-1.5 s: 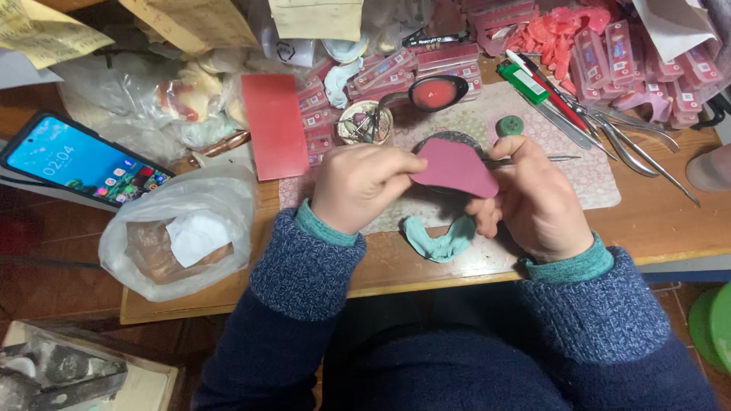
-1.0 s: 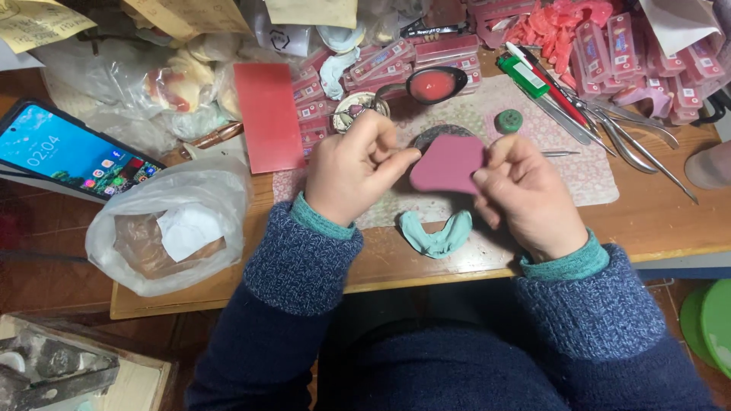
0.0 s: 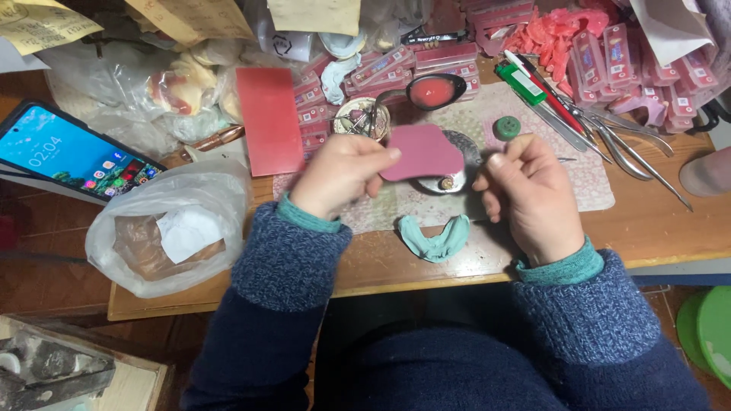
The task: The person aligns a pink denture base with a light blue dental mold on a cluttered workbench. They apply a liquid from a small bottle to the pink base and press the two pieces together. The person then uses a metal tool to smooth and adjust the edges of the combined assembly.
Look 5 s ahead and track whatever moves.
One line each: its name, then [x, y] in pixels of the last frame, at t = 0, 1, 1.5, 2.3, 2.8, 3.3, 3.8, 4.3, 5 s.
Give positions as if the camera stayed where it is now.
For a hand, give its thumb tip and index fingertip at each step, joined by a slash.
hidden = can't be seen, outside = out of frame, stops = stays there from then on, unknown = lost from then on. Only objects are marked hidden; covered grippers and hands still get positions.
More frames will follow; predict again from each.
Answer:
pink denture base plate: [421, 152] [469, 161] [468, 159] [422, 165] [445, 178] [483, 138] [450, 160] [440, 173] [414, 145]
left hand: [398, 157]/[398, 171] [421, 172]/[431, 155] [398, 136]/[379, 123] [391, 148]/[393, 163] [412, 169]/[411, 174] [424, 183]/[416, 141] [405, 149]/[386, 115] [419, 174]/[410, 190] [391, 148]/[399, 161]
right hand: [496, 158]/[507, 160] [496, 164]/[508, 146] [493, 163]/[508, 155] [489, 168]/[504, 161] [503, 158]/[497, 165] [510, 154]/[532, 146] [483, 178]/[500, 168] [471, 189]/[489, 177] [509, 156]/[515, 160]

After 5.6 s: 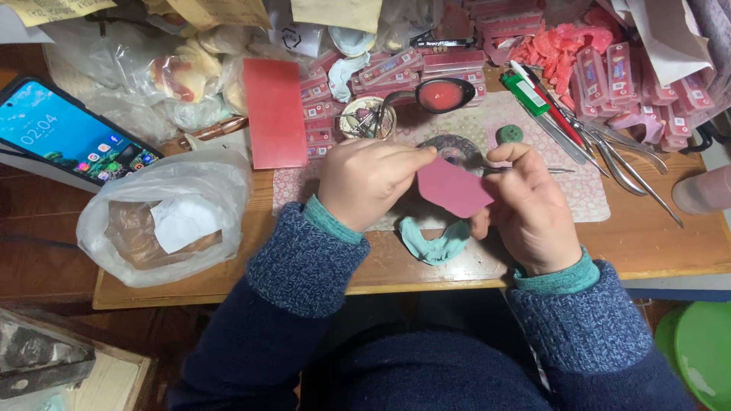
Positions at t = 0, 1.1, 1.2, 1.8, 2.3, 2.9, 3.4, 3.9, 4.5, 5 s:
pink denture base plate: [452, 187] [454, 176] [439, 201] [420, 170] [459, 174] [488, 150] [442, 185] [428, 163] [453, 186] [461, 179]
left hand: [418, 167]/[430, 153] [417, 153]/[407, 165] [423, 163]/[417, 177] [400, 147]/[406, 160] [424, 181]/[435, 164] [409, 146]/[393, 132] [428, 177]/[422, 195] [411, 160]/[411, 174] [421, 180]/[429, 169] [414, 152]/[410, 139]
right hand: [505, 172]/[496, 157] [489, 180]/[504, 176] [475, 197]/[492, 187] [503, 171]/[512, 176] [491, 183]/[498, 155] [519, 162]/[537, 158] [475, 193]/[490, 176] [503, 172]/[511, 173] [481, 191]/[487, 171] [495, 183]/[513, 168]

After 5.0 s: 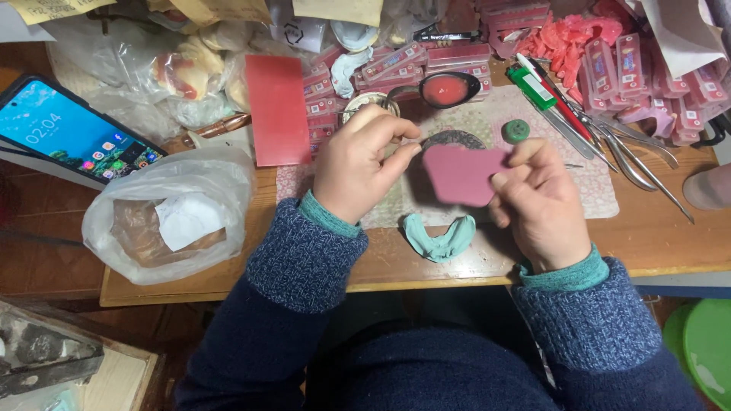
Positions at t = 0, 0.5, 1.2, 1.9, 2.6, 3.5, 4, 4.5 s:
pink denture base plate: [464, 174] [483, 159] [428, 165] [466, 161] [472, 148] [445, 159] [465, 163] [494, 150]
left hand: [415, 146]/[411, 134] [418, 145]/[394, 155] [404, 151]/[404, 166] [428, 184]/[430, 171] [418, 144]/[390, 140] [420, 163]/[416, 181] [423, 171]/[416, 166] [427, 163]/[417, 149]
right hand: [498, 178]/[516, 162] [514, 166]/[532, 159] [503, 169]/[518, 164] [499, 179]/[506, 162] [503, 167]/[515, 164] [513, 164]/[522, 162] [527, 163]/[506, 162] [522, 157]/[539, 145]

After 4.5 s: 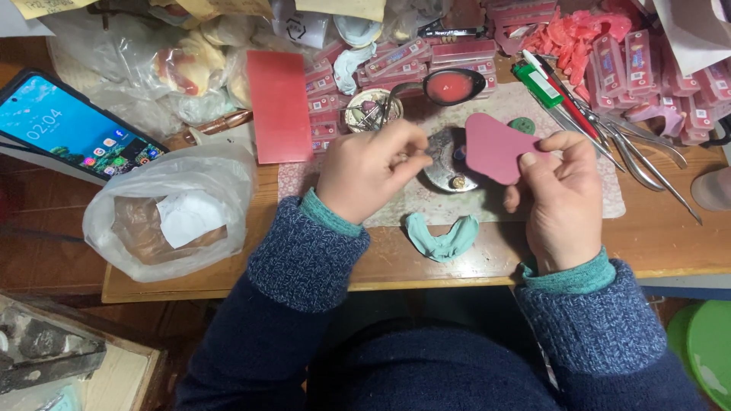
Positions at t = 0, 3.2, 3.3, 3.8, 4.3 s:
pink denture base plate: [498, 148] [453, 154] [451, 166] [446, 169] [459, 179]
left hand: [431, 161]/[421, 147] [424, 146]/[409, 166] [428, 161]/[415, 182] [417, 163]/[413, 181] [416, 176]/[416, 167]
right hand: [527, 156]/[544, 144] [492, 164]/[499, 175] [484, 172]/[501, 181] [521, 164]/[527, 168] [522, 167]/[496, 165]

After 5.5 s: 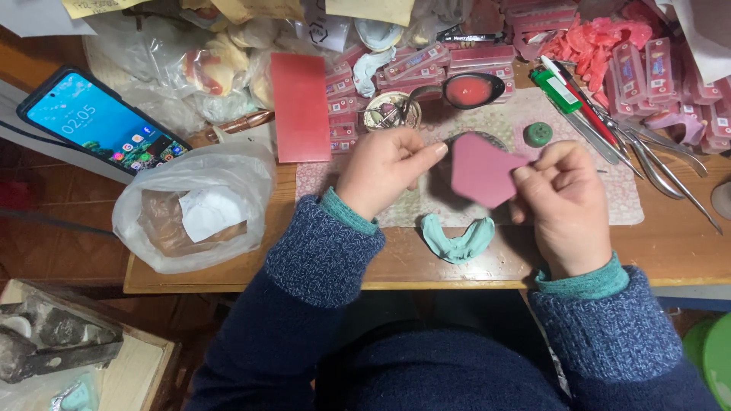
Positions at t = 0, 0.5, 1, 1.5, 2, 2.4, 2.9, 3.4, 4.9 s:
pink denture base plate: [483, 170] [457, 168] [484, 171] [520, 144] [498, 155] [478, 167] [466, 169] [489, 171] [472, 187]
left hand: [441, 150]/[428, 164] [429, 144]/[431, 161] [448, 169]/[447, 164] [451, 174]/[443, 158] [435, 146]/[414, 142] [449, 166]/[443, 178] [439, 164]/[438, 178] [449, 174]/[448, 170] [447, 163]/[441, 183]
right hand: [527, 168]/[549, 165] [533, 167]/[545, 164] [548, 166]/[545, 168] [542, 166]/[559, 160] [534, 172]/[554, 169] [517, 182]/[535, 178] [532, 170]/[542, 174] [549, 166]/[535, 170] [505, 190]/[523, 177]

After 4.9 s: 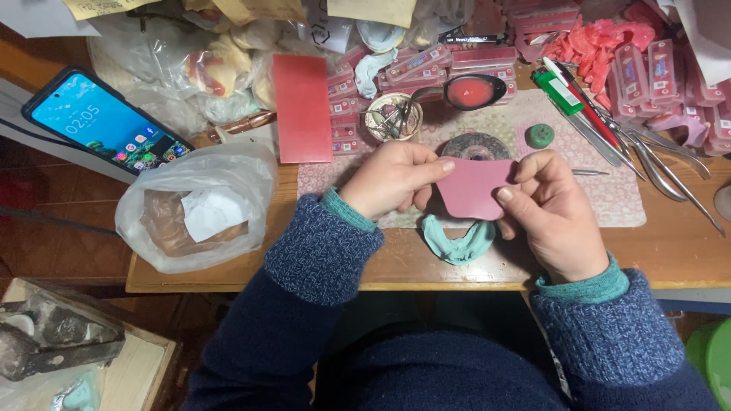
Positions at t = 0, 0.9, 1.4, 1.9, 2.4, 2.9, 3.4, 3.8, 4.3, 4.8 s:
pink denture base plate: [473, 187] [467, 169] [502, 144] [499, 148] [469, 163] [491, 161] [478, 160] [490, 152] [506, 141] [472, 149]
left hand: [447, 163]/[441, 183] [434, 163]/[435, 158] [449, 180]/[443, 161] [441, 151]/[415, 157] [447, 160]/[448, 148] [451, 175]/[466, 162] [447, 150]/[445, 129] [449, 157]/[454, 139] [459, 155]/[460, 152] [428, 153]/[430, 146]
right hand: [506, 190]/[524, 177] [542, 172]/[537, 171] [538, 166]/[553, 159] [530, 169]/[548, 166] [510, 187]/[522, 162] [530, 151]/[538, 149] [518, 155]/[531, 149] [528, 167]/[536, 153] [546, 163]/[553, 157] [508, 184]/[513, 173]

